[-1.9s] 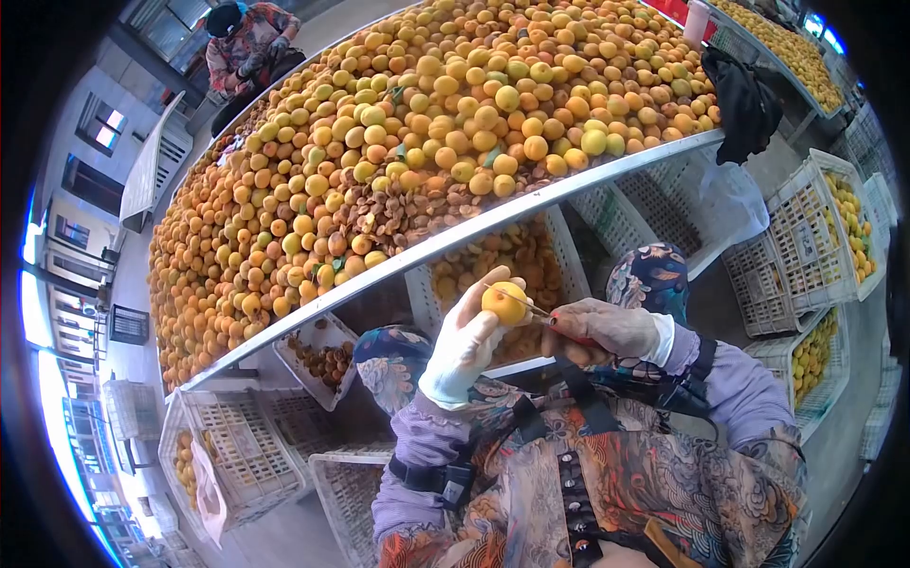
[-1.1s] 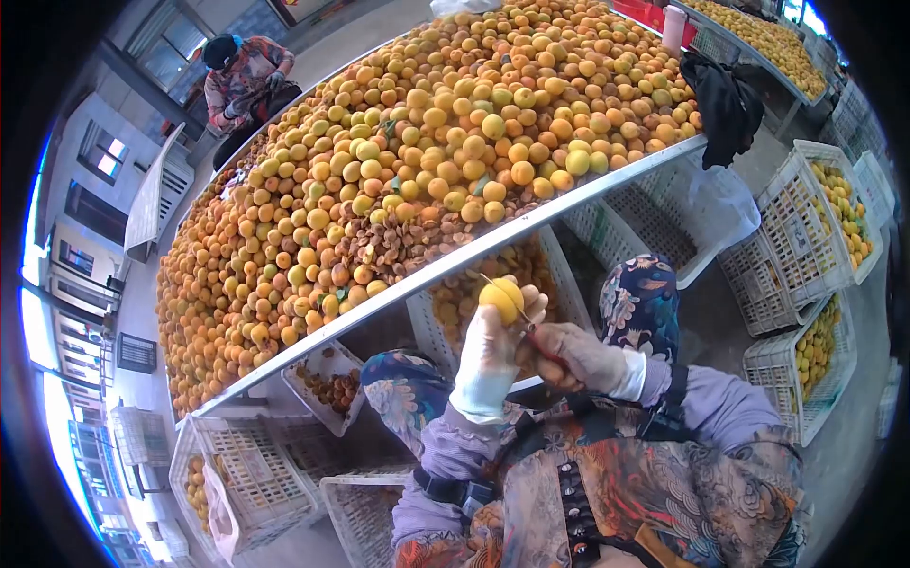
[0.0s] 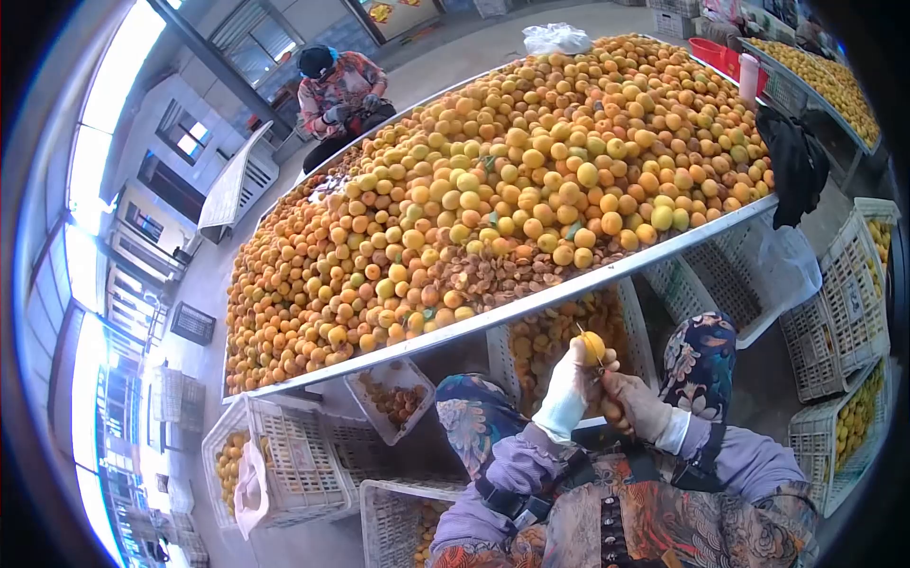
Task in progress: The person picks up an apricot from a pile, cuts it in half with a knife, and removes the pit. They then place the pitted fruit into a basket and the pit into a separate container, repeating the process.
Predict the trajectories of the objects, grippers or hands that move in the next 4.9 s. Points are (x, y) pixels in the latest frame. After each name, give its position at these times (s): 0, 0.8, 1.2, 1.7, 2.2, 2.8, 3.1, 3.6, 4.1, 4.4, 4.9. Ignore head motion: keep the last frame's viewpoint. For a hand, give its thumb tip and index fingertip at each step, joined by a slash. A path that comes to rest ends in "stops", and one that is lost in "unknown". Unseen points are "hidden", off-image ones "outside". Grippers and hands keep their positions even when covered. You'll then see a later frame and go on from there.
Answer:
red-handled curved knife: (601, 371) (610, 377) (607, 374) (601, 375) (634, 334) (612, 320) (603, 315) (607, 313) (622, 291) (638, 298) (639, 316)
orange-yellow apricot: (589, 348) (596, 345) (590, 346) (589, 344) (582, 345) (587, 345) (587, 336) (568, 362) (564, 370) (593, 387) (605, 390)
left hand: (575, 342)/(599, 341) (582, 335)/(600, 338) (583, 339)/(595, 340) (571, 337)/(595, 338) (570, 344)/(576, 334) (598, 339)/(586, 329) (580, 330)/(585, 331) (539, 341)/(583, 351) (538, 351)/(580, 358) (566, 353)/(611, 378) (586, 358)/(617, 379)
right hand: (611, 367)/(608, 399) (614, 364)/(603, 390) (610, 363)/(602, 388) (606, 362)/(596, 392) (619, 338)/(613, 348) (595, 322)/(593, 329) (587, 320)/(594, 328) (591, 320)/(587, 323) (605, 292)/(595, 305) (620, 298)/(618, 338) (616, 314)/(618, 347)

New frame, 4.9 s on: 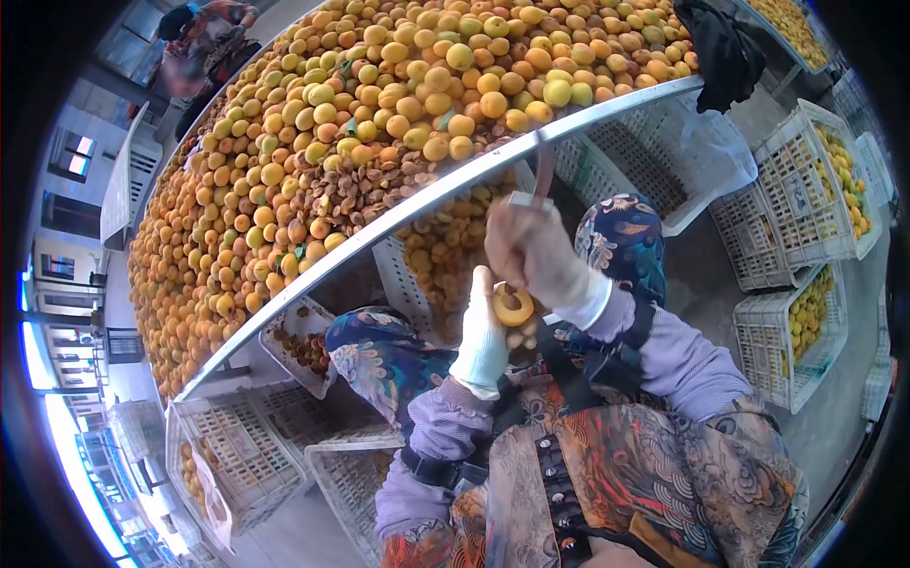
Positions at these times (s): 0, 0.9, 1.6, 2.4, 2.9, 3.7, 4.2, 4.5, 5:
red-handled curved knife: (533, 206) (538, 204) (541, 119) (569, 136) (586, 138) (583, 130) (571, 148) (577, 151) (569, 147)
orange-yellow apricot: (510, 304) (523, 297) (473, 236) hidden hidden hidden hidden hidden hidden
left hand: (477, 268)/(524, 288) (503, 268)/(525, 287) (456, 208)/(472, 219) (403, 172)/(394, 163) (400, 60)/(376, 46) (419, 52)/(401, 44) (442, 77)/(422, 61) (434, 41)/(414, 21) (428, 29)/(433, 11)
right hand: (499, 208)/(511, 250) (515, 183)/(530, 212) (527, 91)/(528, 127) (555, 121)/(554, 149) (568, 128)/(568, 154) (564, 126)/(565, 149) (552, 144)/(552, 165) (558, 154)/(555, 169) (552, 149)/(548, 158)

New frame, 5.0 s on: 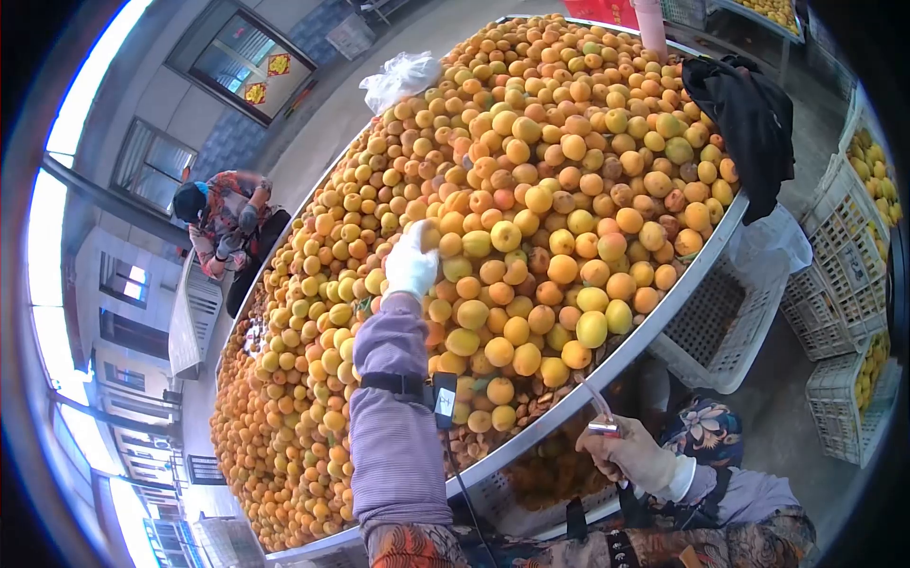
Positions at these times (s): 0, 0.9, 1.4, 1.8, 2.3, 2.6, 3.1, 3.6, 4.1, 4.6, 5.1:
red-handled curved knife: (606, 429) (535, 532) (546, 540) (545, 533) (544, 525) (545, 522) (551, 516) (551, 514) (546, 515) (544, 507) (535, 520)
greenish-yellow apricot: (425, 234) (493, 530) (501, 544) (506, 543) (514, 532) (519, 524) (529, 523) (529, 525) (533, 508) (528, 507) (512, 515)
left hand: (432, 254)/(429, 224) (484, 548)/(491, 503) (485, 561)/(499, 521) (502, 562)/(509, 518) (506, 542)/(521, 513) (501, 533)/(529, 509) (510, 528)/(540, 509) (517, 527)/(542, 512) (515, 509)/(535, 496) (513, 509)/(531, 497) (492, 531)/(509, 505)
right hand: (586, 443)/(584, 446) (531, 545)/(539, 545) (531, 554)/(538, 541) (532, 547)/(533, 533) (534, 537)/(536, 530) (536, 537)/(537, 529) (541, 533)/(542, 529) (541, 529)/(545, 519) (539, 530)/(543, 515) (533, 517)/(529, 518) (526, 525)/(526, 535)

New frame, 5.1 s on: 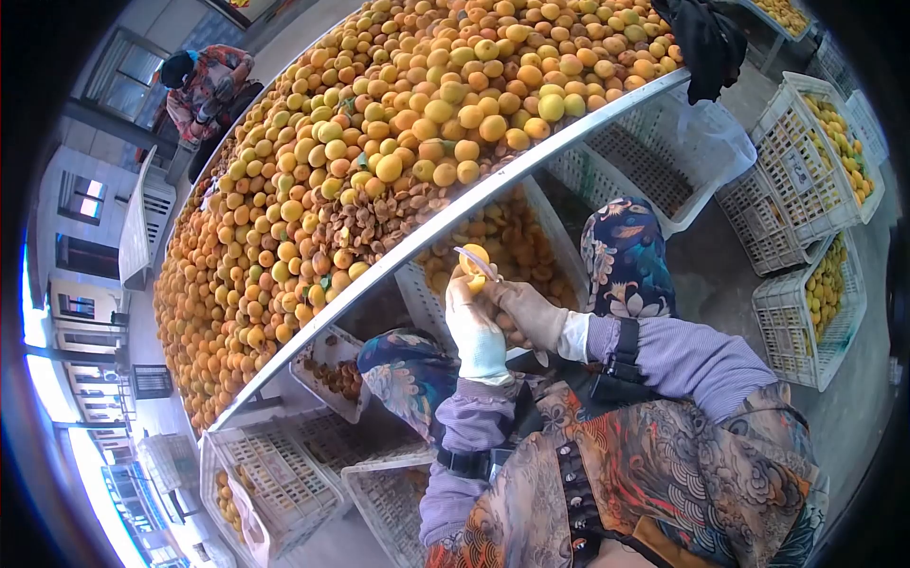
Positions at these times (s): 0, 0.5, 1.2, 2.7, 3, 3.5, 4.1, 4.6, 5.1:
red-handled curved knife: (496, 280) (506, 285) (537, 184) (548, 178) (524, 281) (515, 266) (514, 155) (537, 224) (511, 235)
greenish-yellow apricot: (472, 268) (455, 287) (519, 301) (517, 295) (507, 308) (513, 311) hidden hidden hidden
yellow apricot: (388, 168) (388, 168) (388, 168) (388, 168) (388, 168) (388, 168) (388, 168) (379, 161) (440, 228)
left hand: (451, 281)/(469, 263) (434, 290)/(443, 272) (487, 284)/(523, 282) (481, 278)/(534, 277) (466, 280)/(513, 295) (479, 286)/(523, 302) (463, 268)/(453, 252) (399, 172)/(380, 144) (417, 231)/(426, 204)
right hand: (487, 284)/(485, 307) (493, 283)/(501, 308) (520, 187)/(516, 213) (524, 190)/(525, 208) (515, 315)/(503, 298) (502, 290)/(503, 290) (493, 166)/(497, 174) (533, 234)/(526, 245) (509, 240)/(506, 259)

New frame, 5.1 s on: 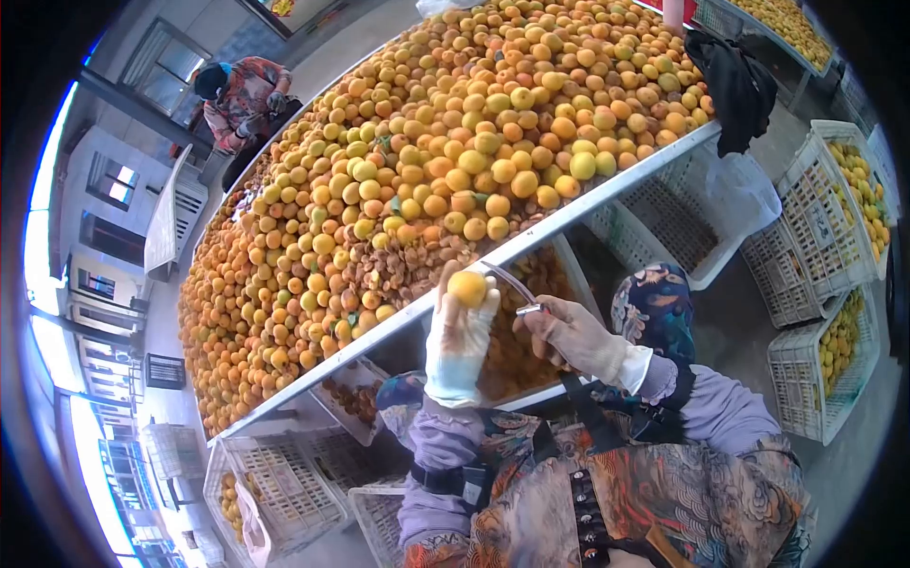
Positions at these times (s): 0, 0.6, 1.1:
red-handled curved knife: (533, 305) (536, 343) (536, 346)
yellow apricot: (466, 290) (499, 326) (498, 332)
left hand: (445, 295)/(455, 266) (491, 341)/(489, 305) (500, 349)/(489, 305)
right hand: (530, 311)/(526, 326) (524, 354)/(533, 367) (525, 358)/(530, 365)

